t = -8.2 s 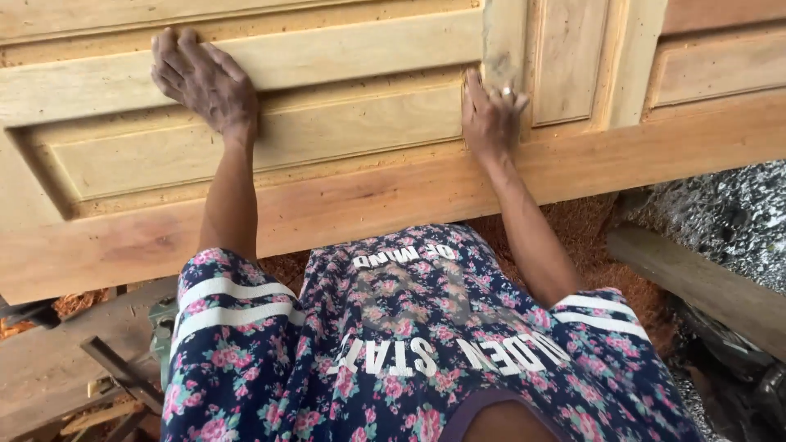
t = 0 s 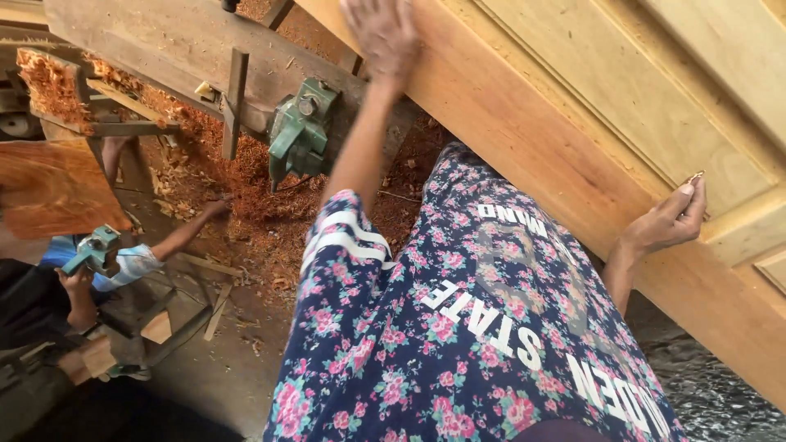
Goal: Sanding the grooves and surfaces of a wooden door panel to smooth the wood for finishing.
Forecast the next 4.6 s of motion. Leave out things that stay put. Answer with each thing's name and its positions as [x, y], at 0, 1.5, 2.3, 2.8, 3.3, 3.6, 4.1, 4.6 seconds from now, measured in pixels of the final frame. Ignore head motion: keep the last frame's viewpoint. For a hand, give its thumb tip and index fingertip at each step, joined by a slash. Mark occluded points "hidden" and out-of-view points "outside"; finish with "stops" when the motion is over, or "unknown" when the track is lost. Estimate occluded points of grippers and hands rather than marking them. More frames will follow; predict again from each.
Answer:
small folded piece of sandpaper: [694, 179] [431, 56] outside [286, 8] outside [281, 22] outside outside
right hand: [691, 191]/[704, 178] [427, 69]/[433, 48] [289, 19]/outside [289, 37]/[283, 3] [275, 5]/outside [280, 37]/[277, 6] [282, 1]/outside [285, 17]/outside

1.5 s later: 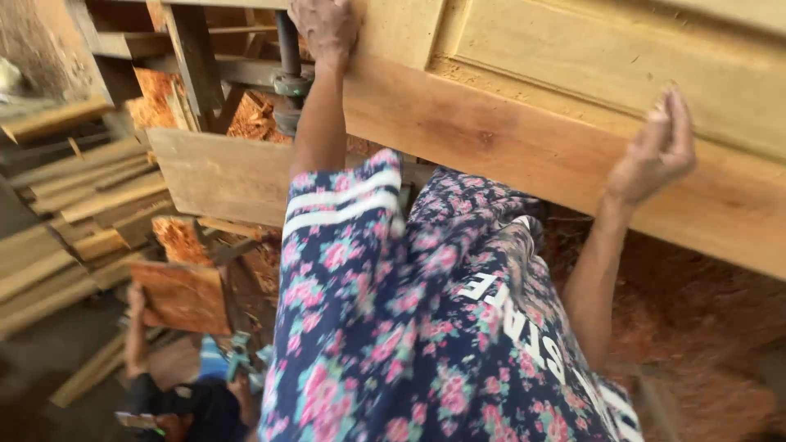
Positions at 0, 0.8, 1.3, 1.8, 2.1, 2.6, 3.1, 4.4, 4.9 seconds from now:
small folded piece of sandpaper: [664, 98] [460, 9] [460, 25] outside [448, 40] outside outside [442, 46] [451, 9]
right hand: [654, 113]/[668, 90] [450, 37]/[465, 7] [451, 58]/[460, 19] [449, 21]/outside [440, 58]/[450, 22] [449, 16]/outside [448, 35]/[457, 1] [431, 65]/[443, 31] [441, 45]/outside

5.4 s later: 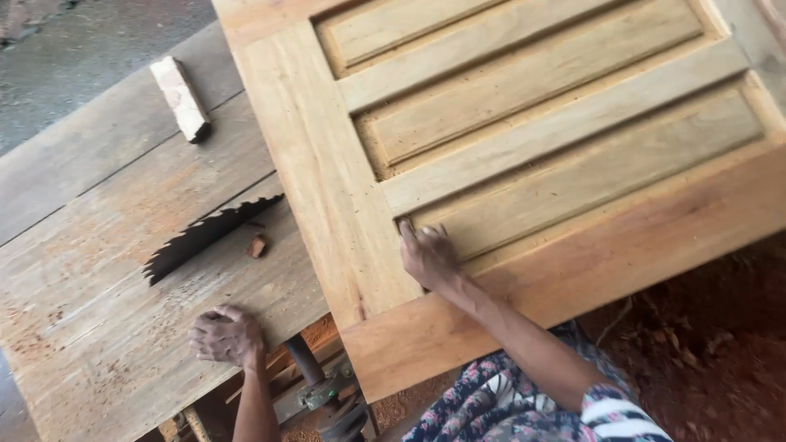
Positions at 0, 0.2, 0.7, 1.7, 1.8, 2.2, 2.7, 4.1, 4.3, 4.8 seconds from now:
small folded piece of sandpaper: [404, 221] [423, 271] [420, 262] [407, 241] [401, 226] [402, 227] [417, 257] [427, 261] [417, 237] [414, 220]
left hand: [216, 306]/[213, 317] [217, 304]/[212, 316] [216, 304]/[212, 317] [214, 307]/[212, 319] [214, 307]/[212, 319] [210, 309]/[210, 320] [209, 307]/[195, 316] [213, 310]/[211, 315] [218, 310]/[209, 313] [214, 309]/[216, 314]
right hand: [411, 245]/[402, 223] [426, 290]/[417, 263] [422, 283]/[414, 266] [419, 264]/[407, 239] [414, 256]/[402, 235] [418, 262]/[403, 231] [417, 281]/[414, 254] [430, 278]/[422, 259] [423, 255]/[415, 243] [423, 245]/[413, 226]

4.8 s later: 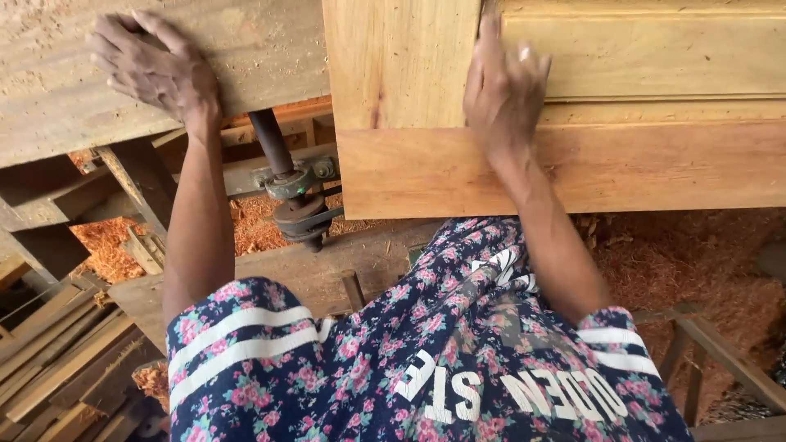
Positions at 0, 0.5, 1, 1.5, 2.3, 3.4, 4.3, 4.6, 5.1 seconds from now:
small folded piece of sandpaper: [490, 9] [478, 59] outside [480, 76] [476, 88] [479, 97] [480, 76] [476, 79] [480, 59]
left hand: [130, 20]/[134, 29] [132, 23]/[117, 27] [143, 20]/[95, 24] [152, 32]/[95, 35] [165, 22]/[82, 31] [158, 42]/[99, 42] [129, 27]/[130, 35] [129, 22]/[118, 27] [128, 25]/[128, 31]
right hand: [480, 57]/[484, 19] [479, 86]/[475, 57] [486, 40]/[478, 17] [473, 105]/[470, 83] [469, 120]/[466, 101] [475, 119]/[470, 99] [478, 86]/[470, 62] [470, 105]/[474, 76] [476, 82]/[477, 49]

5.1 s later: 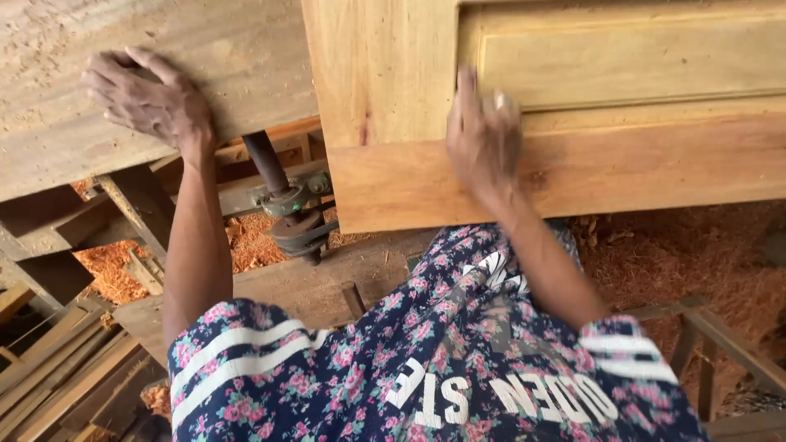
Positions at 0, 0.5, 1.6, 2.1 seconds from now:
small folded piece of sandpaper: [465, 69] [466, 9] [469, 40] [462, 67]
right hand: [463, 92]/[462, 60] [467, 44]/[461, 14] [460, 83]/[465, 45] [462, 91]/[460, 53]

